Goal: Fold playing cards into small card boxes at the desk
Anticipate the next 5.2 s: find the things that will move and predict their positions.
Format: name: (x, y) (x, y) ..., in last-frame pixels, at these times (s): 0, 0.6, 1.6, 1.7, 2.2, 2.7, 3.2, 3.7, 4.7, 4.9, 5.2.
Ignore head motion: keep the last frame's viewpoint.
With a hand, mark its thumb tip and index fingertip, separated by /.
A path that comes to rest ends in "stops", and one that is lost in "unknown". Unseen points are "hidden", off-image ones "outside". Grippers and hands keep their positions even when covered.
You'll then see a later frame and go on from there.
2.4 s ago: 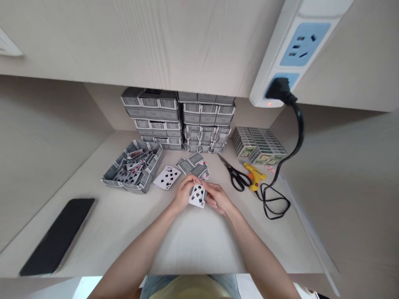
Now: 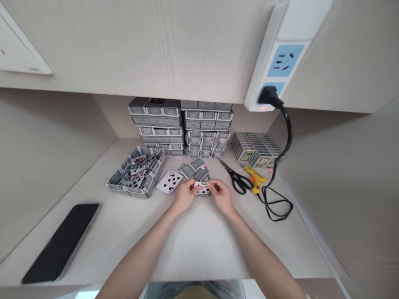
eight of spades playing card: (201, 189) (202, 187) (203, 191) (203, 192) (200, 194) (199, 199) (201, 196) (199, 195) (202, 189) stops
right hand: (208, 185)/(208, 184) (206, 185)/(205, 185) (207, 186)/(205, 186) (207, 187)/(205, 186) (209, 189)/(202, 186) (203, 190)/(198, 196) (202, 189)/(197, 189) (201, 189)/(195, 191) (204, 186)/(203, 192) (204, 186)/(205, 192) (203, 187)/(202, 188)

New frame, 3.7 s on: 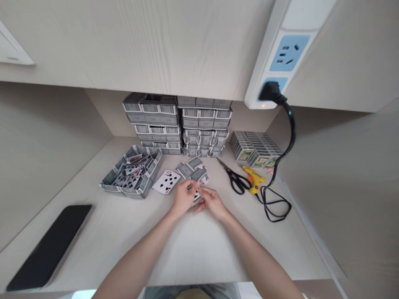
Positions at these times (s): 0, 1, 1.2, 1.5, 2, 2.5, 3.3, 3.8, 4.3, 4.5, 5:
eight of spades playing card: (197, 196) (199, 189) (201, 190) (200, 189) (198, 188) (200, 190) (203, 192) (217, 177) (211, 185) stops
folded gray-backed playing card: hidden hidden hidden hidden hidden hidden (198, 194) (196, 183) (203, 186) (201, 186) (203, 189)
left hand: (199, 183)/(198, 189) (196, 182)/(194, 190) (196, 182)/(195, 192) (197, 183)/(196, 186) (197, 184)/(195, 181) (198, 184)/(196, 186) (201, 185)/(206, 188) (197, 181)/(197, 184) (205, 195)/(203, 197) stops
right hand: (198, 190)/(193, 192) (202, 187)/(201, 192) (202, 186)/(202, 192) (200, 188)/(200, 188) (202, 188)/(199, 184) (205, 187)/(202, 180) (210, 184)/(205, 182) (222, 177)/(222, 177) (210, 183)/(210, 187) (210, 184)/(211, 184) (209, 185)/(212, 190)

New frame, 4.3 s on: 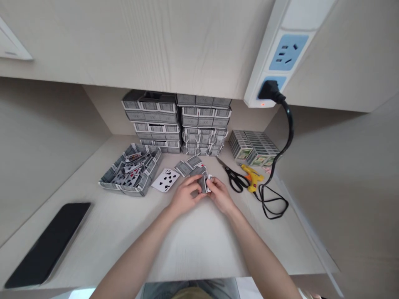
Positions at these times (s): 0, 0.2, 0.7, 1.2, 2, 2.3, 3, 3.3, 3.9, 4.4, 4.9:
eight of spades playing card: (209, 183) (210, 183) (209, 185) (208, 185) (205, 184) (204, 184) (207, 182) (206, 184) (204, 178) (202, 181) (201, 182)
left hand: (204, 193)/(202, 195) (201, 193)/(201, 196) (203, 194)/(202, 197) (204, 194)/(203, 196) (202, 193)/(202, 194) (201, 193)/(201, 195) (197, 182)/(199, 185) (200, 182)/(203, 184) (201, 190)/(198, 172) (197, 189)/(203, 175) (199, 191)/(203, 176)
right hand: (208, 181)/(209, 185) (209, 182)/(210, 182) (207, 183)/(211, 188) (206, 183)/(210, 188) (206, 183)/(208, 187) (206, 184)/(203, 180) (205, 189)/(209, 173) (201, 194)/(205, 176) (207, 182)/(207, 175) (206, 184)/(207, 181) (205, 186)/(206, 184)

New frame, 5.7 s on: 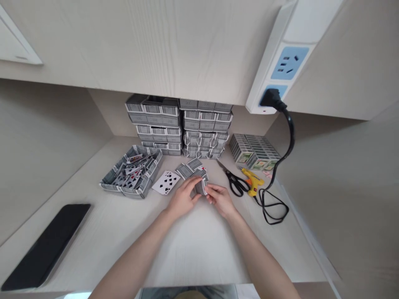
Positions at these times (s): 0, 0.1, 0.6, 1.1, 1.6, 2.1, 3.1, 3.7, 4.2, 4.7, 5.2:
folded gray-backed playing card: (200, 188) (200, 187) (200, 187) (199, 190) (203, 180) (195, 187) hidden hidden hidden hidden hidden
nine of spades playing card: (166, 183) (166, 183) (166, 183) (166, 183) (166, 183) (172, 178) (204, 191) (206, 185) (203, 184) (205, 187) (205, 194)
seven of spades playing card: hidden hidden hidden hidden hidden hidden hidden (197, 184) (197, 185) (199, 191) (205, 199)
left hand: (198, 194)/(203, 180) (198, 195)/(202, 180) (198, 194)/(202, 180) (200, 195)/(203, 180) (185, 180)/(185, 168) (173, 181)/(169, 169) (203, 196)/(208, 181) (199, 192)/(197, 176) (200, 190)/(195, 173) (198, 187)/(194, 172) (199, 189)/(199, 185)
right hand: (205, 188)/(204, 188) (205, 188)/(203, 188) (205, 187)/(202, 188) (202, 194)/(198, 189) (209, 183)/(207, 180) (203, 187)/(202, 181) (204, 188)/(203, 188) (212, 182)/(212, 180) (207, 185)/(207, 186) stops

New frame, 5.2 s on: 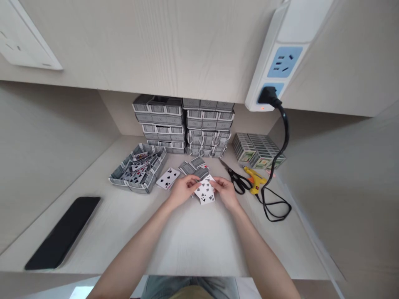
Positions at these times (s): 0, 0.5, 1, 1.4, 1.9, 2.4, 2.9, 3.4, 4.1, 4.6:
nine of spades playing card: (204, 187) (196, 172) (201, 181) (202, 185) (202, 186) (202, 186) (202, 186) (205, 184) stops
seven of spades playing card: (206, 195) (204, 181) (208, 186) (205, 185) (206, 186) (206, 187) (207, 187) (209, 184) stops
left hand: (201, 185)/(201, 182) (194, 176)/(192, 179) (199, 182)/(197, 183) (200, 185)/(196, 185) (198, 182)/(197, 186) (199, 183)/(198, 184) (198, 182)/(198, 184) (198, 181)/(198, 186) (201, 183)/(202, 186) (205, 185)/(200, 187)

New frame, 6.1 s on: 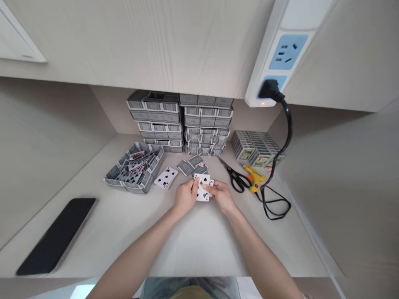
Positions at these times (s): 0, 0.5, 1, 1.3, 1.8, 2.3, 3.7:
left hand: (198, 181)/(195, 192) (196, 180)/(193, 189) (200, 185)/(199, 188) (204, 188)/(204, 186) (203, 188)/(203, 184) (206, 192)/(207, 185) (198, 185)/(199, 190)

